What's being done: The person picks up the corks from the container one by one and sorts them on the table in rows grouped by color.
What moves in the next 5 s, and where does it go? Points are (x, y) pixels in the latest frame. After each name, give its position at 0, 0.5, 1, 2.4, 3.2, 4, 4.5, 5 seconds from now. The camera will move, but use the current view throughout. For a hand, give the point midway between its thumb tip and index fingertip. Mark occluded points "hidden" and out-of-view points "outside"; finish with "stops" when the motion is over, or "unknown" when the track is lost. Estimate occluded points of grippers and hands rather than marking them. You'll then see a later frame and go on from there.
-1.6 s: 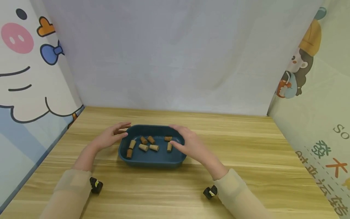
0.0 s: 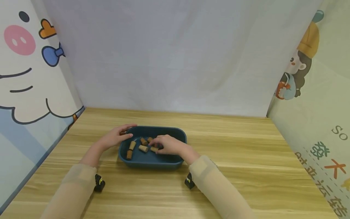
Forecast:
light tan cork: (154, 149) (155, 150) (156, 148) (193, 133) (206, 132) (203, 138) stops
right hand: (151, 147) (153, 149) (153, 146) (189, 132) (201, 131) (199, 136) stops

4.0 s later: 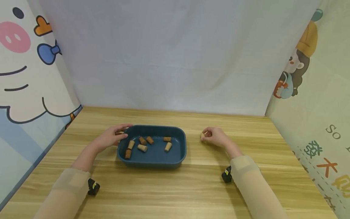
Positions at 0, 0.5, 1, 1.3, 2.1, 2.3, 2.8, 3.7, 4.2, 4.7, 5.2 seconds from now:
right hand: (198, 135) (198, 134) (199, 133) (199, 129) (182, 127) (173, 128) (156, 133) (147, 141) (144, 144) (140, 146) (139, 148)

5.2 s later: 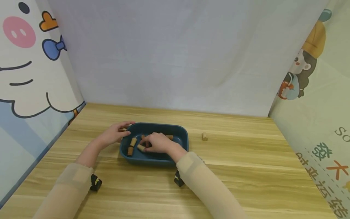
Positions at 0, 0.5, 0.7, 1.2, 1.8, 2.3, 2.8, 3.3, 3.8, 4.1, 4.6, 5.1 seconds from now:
light tan cork: (141, 148) (142, 149) (142, 148) (145, 146) (154, 139) (171, 135) (192, 129) (209, 127) (216, 128) (218, 129) (216, 134) (214, 136)
right hand: (141, 146) (141, 146) (142, 146) (144, 144) (153, 138) (169, 135) (188, 129) (205, 127) (211, 128) (213, 128) (211, 133) (210, 134)

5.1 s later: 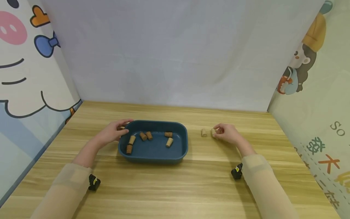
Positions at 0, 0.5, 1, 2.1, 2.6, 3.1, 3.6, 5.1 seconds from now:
right hand: (209, 131) (209, 131) (209, 131) (200, 124) (187, 126) (175, 131) (170, 137) (166, 141)

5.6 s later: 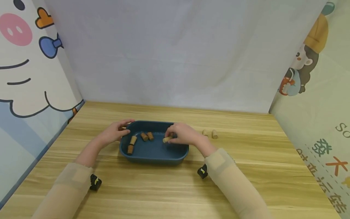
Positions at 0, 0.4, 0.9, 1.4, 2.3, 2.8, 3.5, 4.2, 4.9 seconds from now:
light tan cork: (167, 140) (171, 133) (179, 128) (191, 123) (216, 126) (223, 129) (223, 134) stops
right hand: (166, 139) (167, 132) (174, 127) (186, 123) (209, 126) (216, 129) (217, 132) stops

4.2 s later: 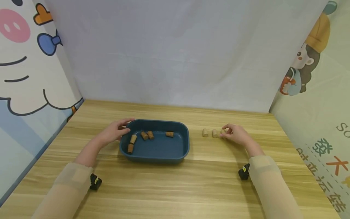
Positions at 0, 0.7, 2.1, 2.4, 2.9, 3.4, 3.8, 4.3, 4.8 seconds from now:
right hand: (217, 131) (217, 131) (206, 124) (198, 122) (181, 121) (159, 126) (147, 128) (139, 129) (137, 136)

